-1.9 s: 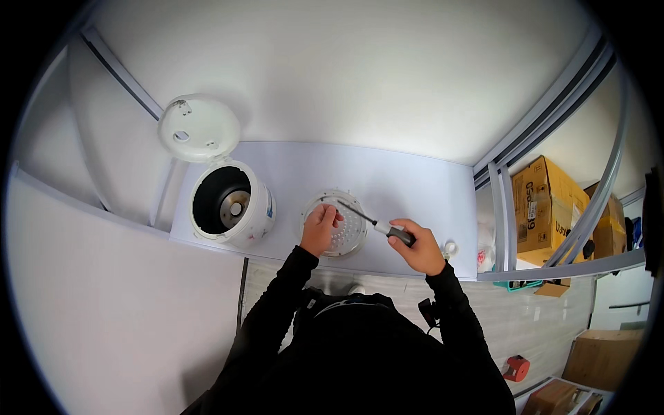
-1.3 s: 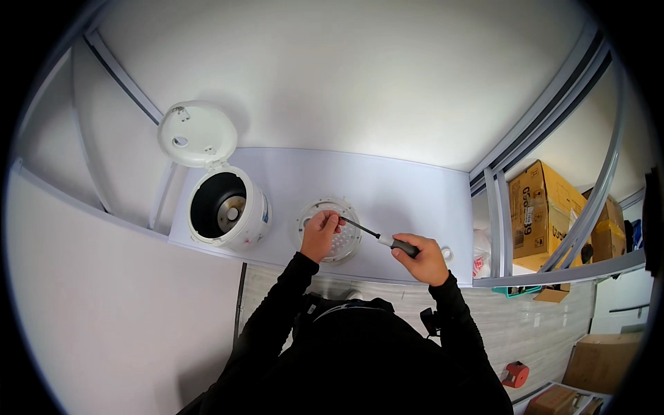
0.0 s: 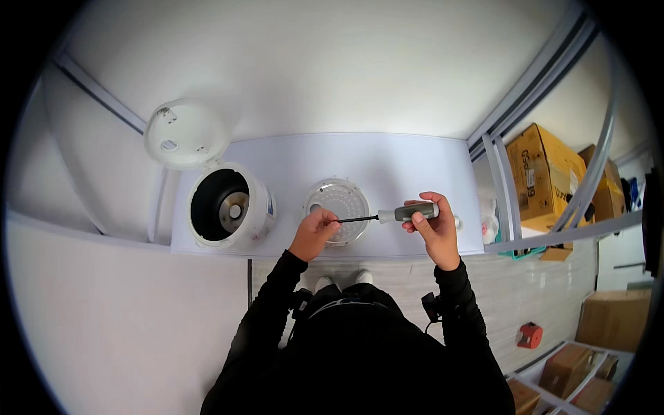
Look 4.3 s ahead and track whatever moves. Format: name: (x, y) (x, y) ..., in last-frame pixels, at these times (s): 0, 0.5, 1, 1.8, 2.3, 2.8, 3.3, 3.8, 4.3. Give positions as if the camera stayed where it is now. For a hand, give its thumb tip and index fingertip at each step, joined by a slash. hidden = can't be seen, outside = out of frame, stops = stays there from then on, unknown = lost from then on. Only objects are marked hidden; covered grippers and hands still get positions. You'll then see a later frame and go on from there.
gray-handled screwdriver: (386, 216) (379, 240) (361, 242) (358, 239) (354, 234) stops
left hand: (335, 226)/(334, 222) (342, 249)/(346, 235) (345, 246)/(349, 241) stops
right hand: (414, 213)/(420, 197) (389, 244)/(402, 224) (365, 246)/(377, 225) (355, 242)/(370, 226) (349, 229)/(364, 211) (341, 231)/(357, 215) (346, 228)/(359, 216) (349, 229)/(364, 218) (350, 233)/(360, 223)

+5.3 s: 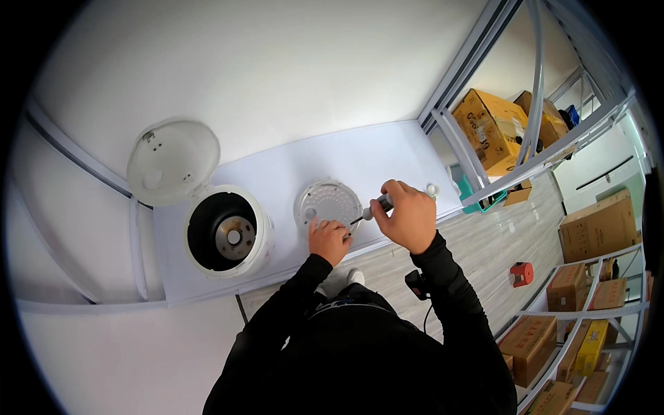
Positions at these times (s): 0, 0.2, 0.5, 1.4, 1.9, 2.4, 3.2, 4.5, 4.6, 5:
gray-handled screwdriver: (372, 211) (388, 203) (407, 199) (414, 165) (412, 163) (405, 167) (381, 186) (375, 182) stops
left hand: (349, 238)/(347, 236) (349, 226)/(347, 223) (348, 212)/(348, 209) (356, 188)/(354, 181) (357, 187)/(356, 182) (359, 193)/(353, 184) (355, 219)/(351, 211) stops
right hand: (375, 203)/(387, 195) (398, 197)/(409, 190) (418, 191)/(427, 186) (437, 153)/(438, 149) (434, 156)/(434, 147) (424, 161)/(422, 148) (387, 185)/(384, 170) (368, 178)/(376, 163) stops

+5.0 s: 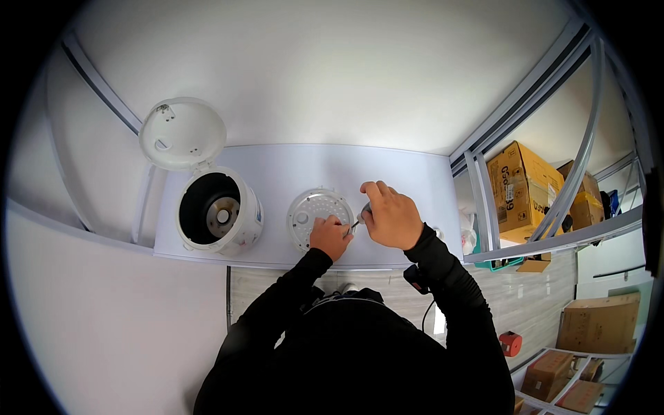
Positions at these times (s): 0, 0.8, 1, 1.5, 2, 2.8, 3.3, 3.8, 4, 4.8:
gray-handled screwdriver: (364, 213) (365, 212) (367, 214) (370, 212) (391, 202) (402, 197) (403, 207) (405, 213) (399, 212) (379, 190)
left hand: (350, 238)/(349, 229) (348, 237)/(346, 229) (347, 237)/(344, 228) (345, 235)/(341, 225) (332, 206)/(325, 201) (330, 196)/(332, 191) (329, 205)/(331, 200) (331, 205)/(333, 202) (329, 202)/(331, 199) (339, 231)/(333, 212)
right hand: (357, 208)/(369, 192) (360, 216)/(369, 197) (360, 215)/(369, 198) (364, 211)/(376, 201) (397, 195)/(408, 190) (430, 194)/(436, 189) (428, 213)/(436, 202) (425, 227)/(431, 212) (419, 227)/(423, 211) (381, 192)/(388, 175)

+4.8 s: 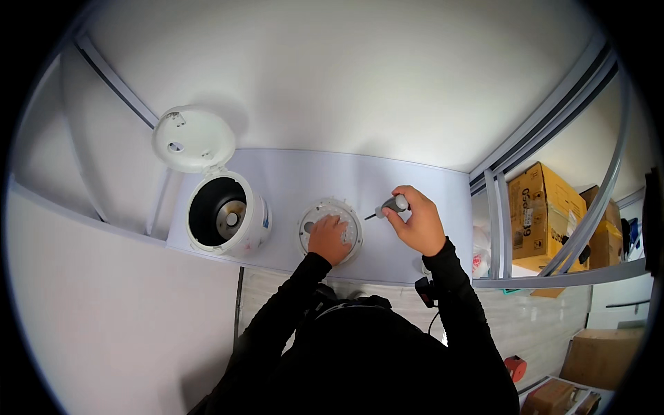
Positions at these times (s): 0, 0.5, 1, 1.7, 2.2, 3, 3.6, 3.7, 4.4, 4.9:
gray-handled screwdriver: (385, 209) (367, 197) (364, 198) (361, 197) (355, 192) stops
right hand: (387, 210)/(396, 194) (370, 196)/(377, 181) (366, 197)/(372, 181) (354, 197)/(364, 181) (350, 196)/(358, 176) (353, 194)/(362, 178) (344, 193)/(356, 178) (349, 196)/(357, 179) (346, 197)/(354, 180) (352, 199)/(358, 180)

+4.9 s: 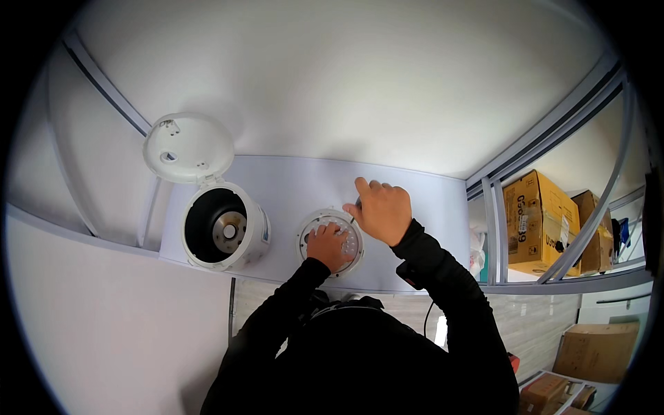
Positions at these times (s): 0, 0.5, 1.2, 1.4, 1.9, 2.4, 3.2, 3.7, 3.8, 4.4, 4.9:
gray-handled screwdriver: (358, 205) (357, 208) (365, 205) (367, 203) (374, 215) (401, 226) (357, 273) (295, 308) (292, 311) (339, 284) (358, 231)
left hand: (349, 257)/(347, 234) (347, 256)/(346, 235) (318, 226)/(317, 219) (318, 224)/(315, 220) (321, 218)/(317, 218) (337, 219)/(341, 213) (283, 266)/(290, 262) (240, 289)/(248, 287) (241, 289)/(248, 287) (278, 268)/(288, 262) (326, 254)/(318, 233)
right hand: (356, 210)/(362, 191) (351, 210)/(363, 196) (369, 200)/(377, 191) (375, 197)/(385, 189) (389, 209)/(397, 200) (433, 229)/(439, 219) (396, 278)/(402, 263) (329, 320)/(335, 307) (325, 324)/(327, 311) (371, 294)/(377, 278) (373, 239)/(383, 224)

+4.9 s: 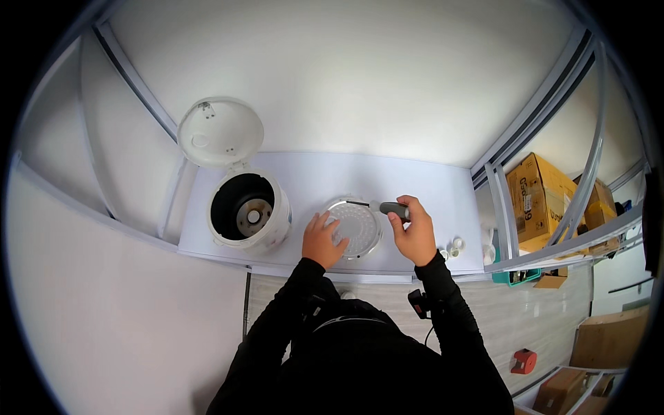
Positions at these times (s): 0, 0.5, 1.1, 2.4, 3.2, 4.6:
gray-handled screwdriver: (378, 206) (359, 189) (351, 185) (347, 178) (338, 176) (340, 185)
right hand: (391, 213)/(400, 199) (365, 190)/(371, 175) (356, 187)/(358, 170) (343, 179)/(349, 164) (331, 170)/(342, 160) (338, 174)/(344, 159)

